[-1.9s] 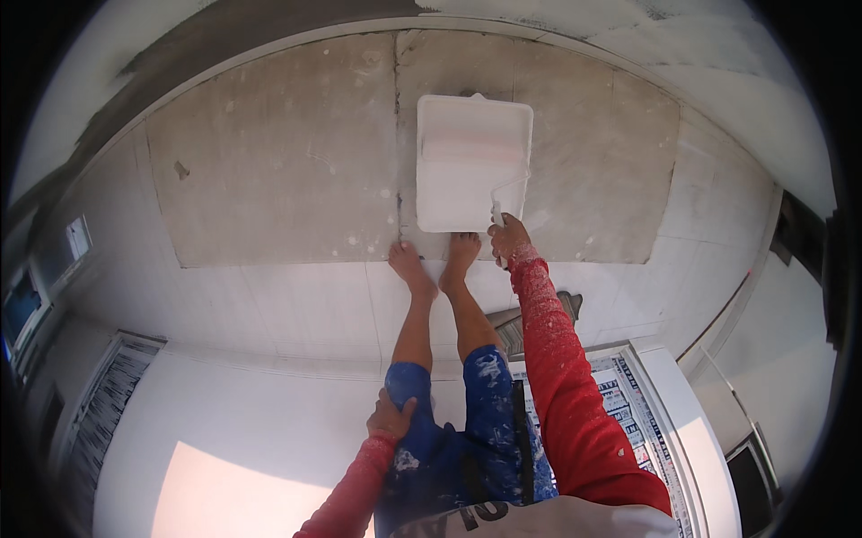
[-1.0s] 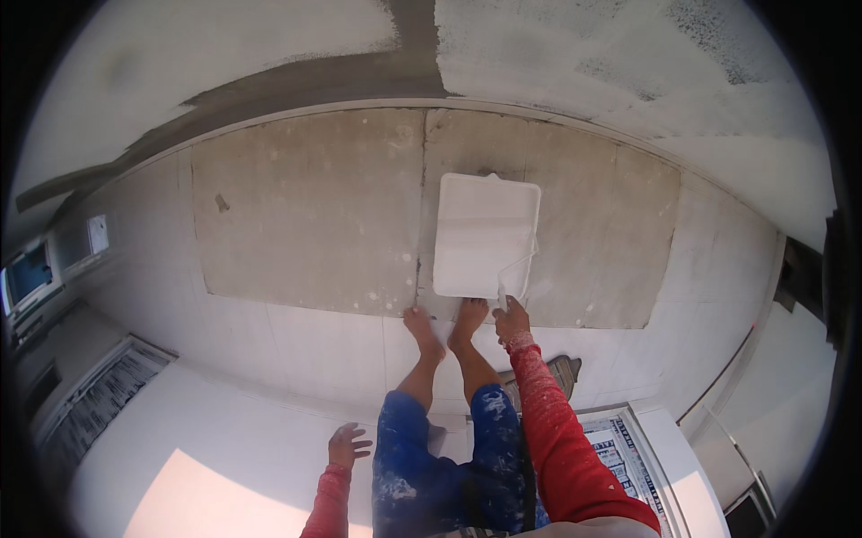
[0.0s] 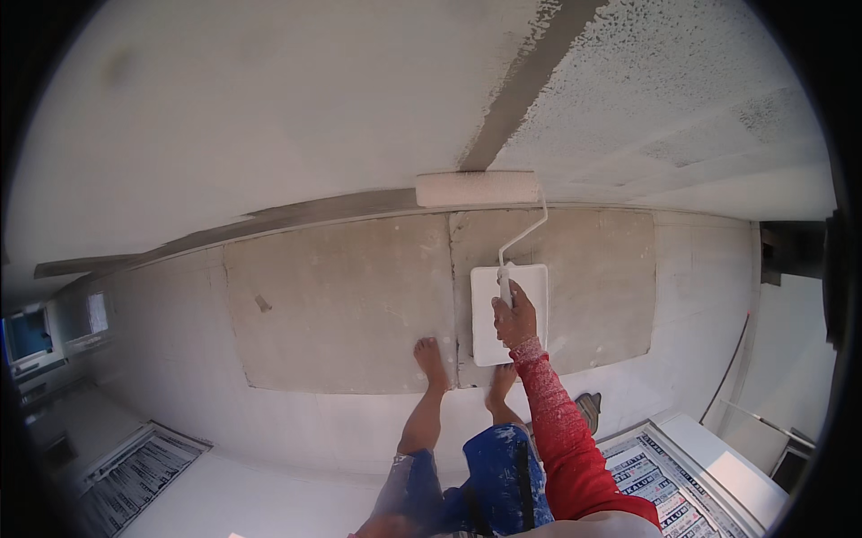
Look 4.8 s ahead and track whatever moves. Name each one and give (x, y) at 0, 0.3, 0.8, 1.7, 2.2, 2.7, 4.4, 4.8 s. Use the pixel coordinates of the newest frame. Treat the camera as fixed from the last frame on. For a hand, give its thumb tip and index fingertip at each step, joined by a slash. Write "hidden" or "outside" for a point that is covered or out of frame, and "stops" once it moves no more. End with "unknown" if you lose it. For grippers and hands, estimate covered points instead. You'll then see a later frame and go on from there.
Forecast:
paint roller with pink sleeve and white handle: (477, 188) (517, 126) hidden (530, 36) (471, 167) (461, 212) (714, 116) (547, 118)
left hand: (417, 526)/(411, 530) (461, 496)/(448, 490) (504, 484)/(496, 478) (267, 79)/(228, 64) unknown
right hand: (495, 301)/(502, 282) (530, 312)/(542, 283) (768, 147)/(755, 65) (530, 224)/(537, 205) (475, 262)/(482, 248) (470, 273)/(477, 264) (682, 130)/(677, 120) (542, 228)/(546, 221)

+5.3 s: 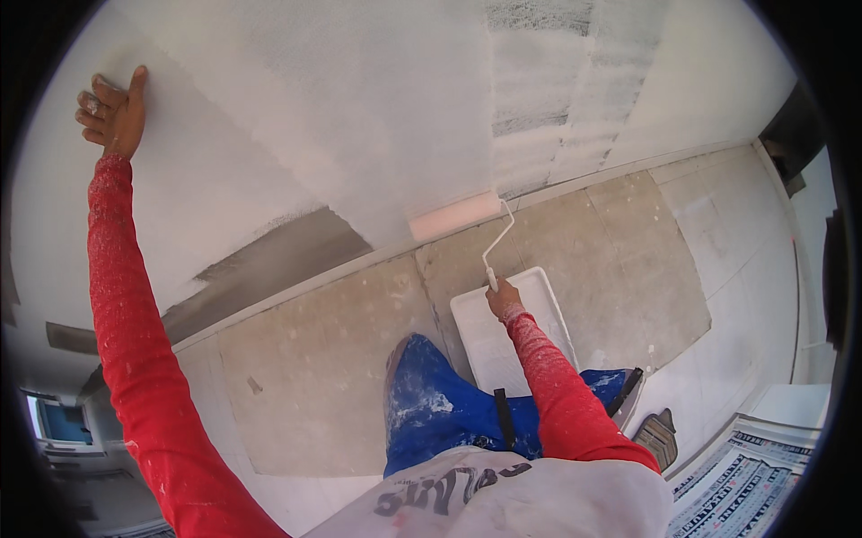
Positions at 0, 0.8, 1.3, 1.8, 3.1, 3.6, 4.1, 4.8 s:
paint roller with pink sleeve and white handle: (457, 215) (418, 17) hidden outside (497, 200) (526, 15) hidden outside
right hand: (486, 289)/(491, 283) (484, 172)/(487, 160) unknown

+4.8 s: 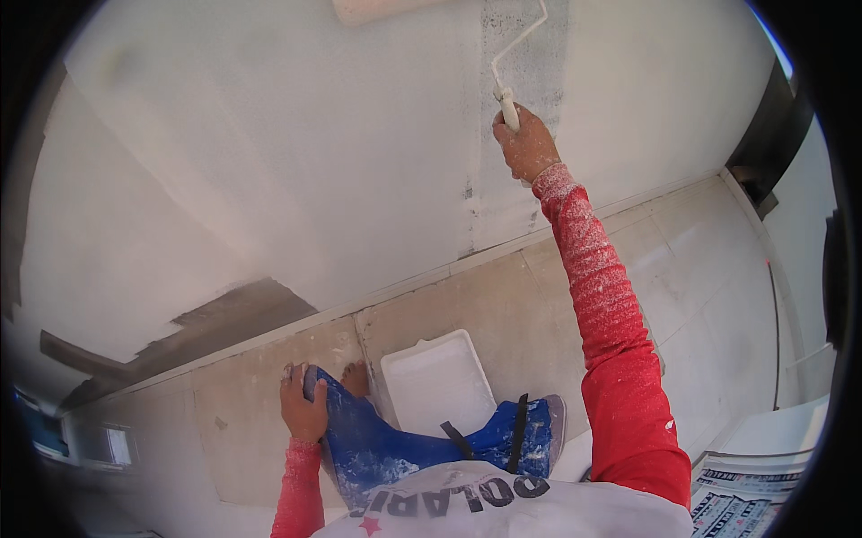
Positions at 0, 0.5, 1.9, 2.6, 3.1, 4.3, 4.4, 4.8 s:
paint roller with pink sleeve and white handle: (397, 7) (468, 216) outside outside (510, 137) (511, 247) (509, 238) (535, 126)
left hand: (320, 383)/(303, 365) (315, 390)/(300, 372) (330, 367)/(319, 357) (336, 366)/(319, 350) (333, 370)/(318, 352) (324, 374)/(309, 357) (324, 372)/(307, 356) (341, 346)/(328, 338)
right hand: (496, 126)/(499, 126) (503, 298)/(506, 293) (523, 14)/(523, 18) (569, 19)/(571, 24) (544, 232)/(546, 231) (543, 304)/(544, 302) (541, 301)/(541, 298) (571, 228)/(568, 223)

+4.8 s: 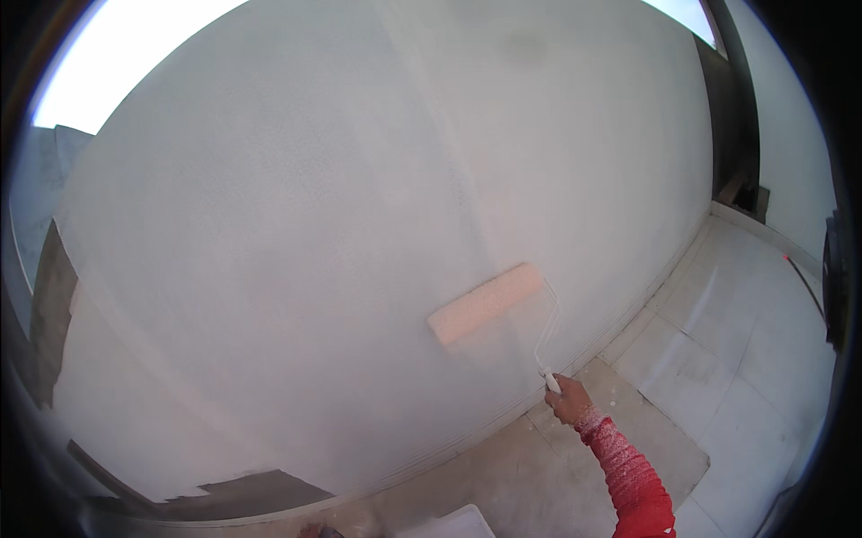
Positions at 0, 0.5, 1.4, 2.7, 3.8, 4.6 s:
paint roller with pink sleeve and white handle: (486, 303) (377, 3) (371, 14) (513, 409) (228, 1) (428, 233)
left hand: (336, 533)/(327, 526) (332, 523)/(324, 514) (339, 530)/(328, 520) outside/(314, 537) outside/(332, 529) outside/(316, 536)
right hand: (547, 395)/(546, 388) (463, 118)/(468, 122) (478, 123)/(485, 123) (550, 451)/(557, 447) (297, 32)/(316, 63) (358, 170)/(380, 198)

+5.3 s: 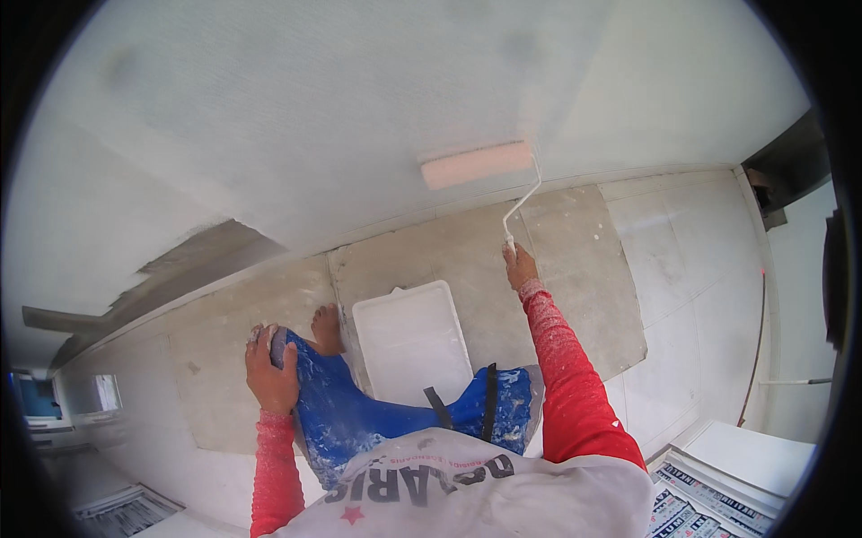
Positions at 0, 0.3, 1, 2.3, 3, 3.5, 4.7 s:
paint roller with pink sleeve and white handle: (477, 164) (472, 204) (462, 29) hidden (415, 181) (417, 217) hidden
left hand: (290, 345)/(274, 325) (291, 349)/(274, 329) (307, 333)/(288, 313) (309, 336)/(288, 315) (290, 354)/(271, 334) (287, 359)/(268, 340) (299, 346)/(282, 328)
right hand: (506, 244)/(511, 244) (497, 256)/(501, 269) (521, 179)/(515, 181) unknown

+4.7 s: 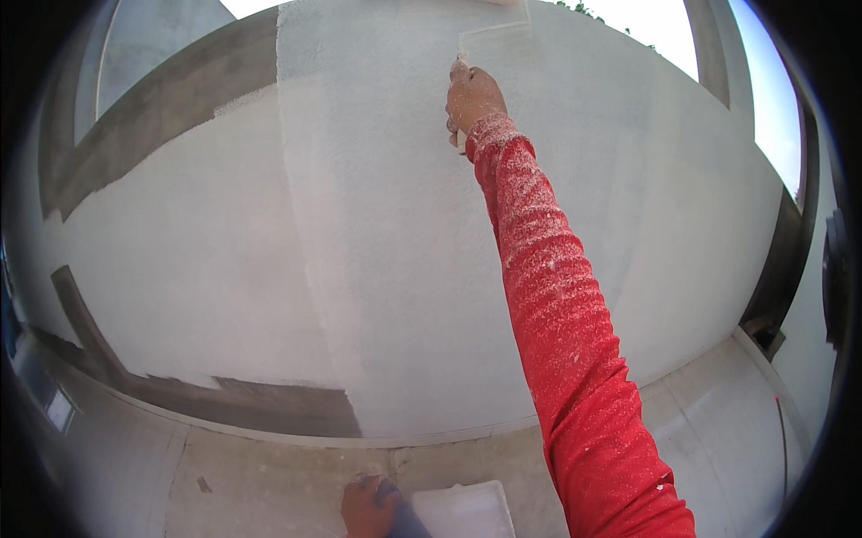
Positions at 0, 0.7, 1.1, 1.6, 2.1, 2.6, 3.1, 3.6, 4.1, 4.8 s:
paint roller with pink sleeve and white handle: (488, 4) (428, 298) (432, 391) (428, 438) (422, 353) (350, 60) (332, 42) (379, 280) (396, 406) (426, 449)
left hand: (395, 494)/(382, 478) (350, 516)/(333, 498) outside/(323, 524) (344, 535)/(323, 511) (355, 521)/(337, 500) (347, 506)/(340, 503) (357, 511)/(339, 497) (357, 510)/(339, 492) (348, 518)/(331, 498) (353, 521)/(338, 500)
right hand: (459, 67)/(451, 92) (446, 388)/(452, 389) (449, 460)/(454, 460) (449, 482)/(451, 491) (442, 441)/(444, 443) (380, 181)/(388, 197) (369, 154)/(382, 170) (398, 387)/(410, 390) (404, 472)/(415, 471) (449, 493)/(454, 500)

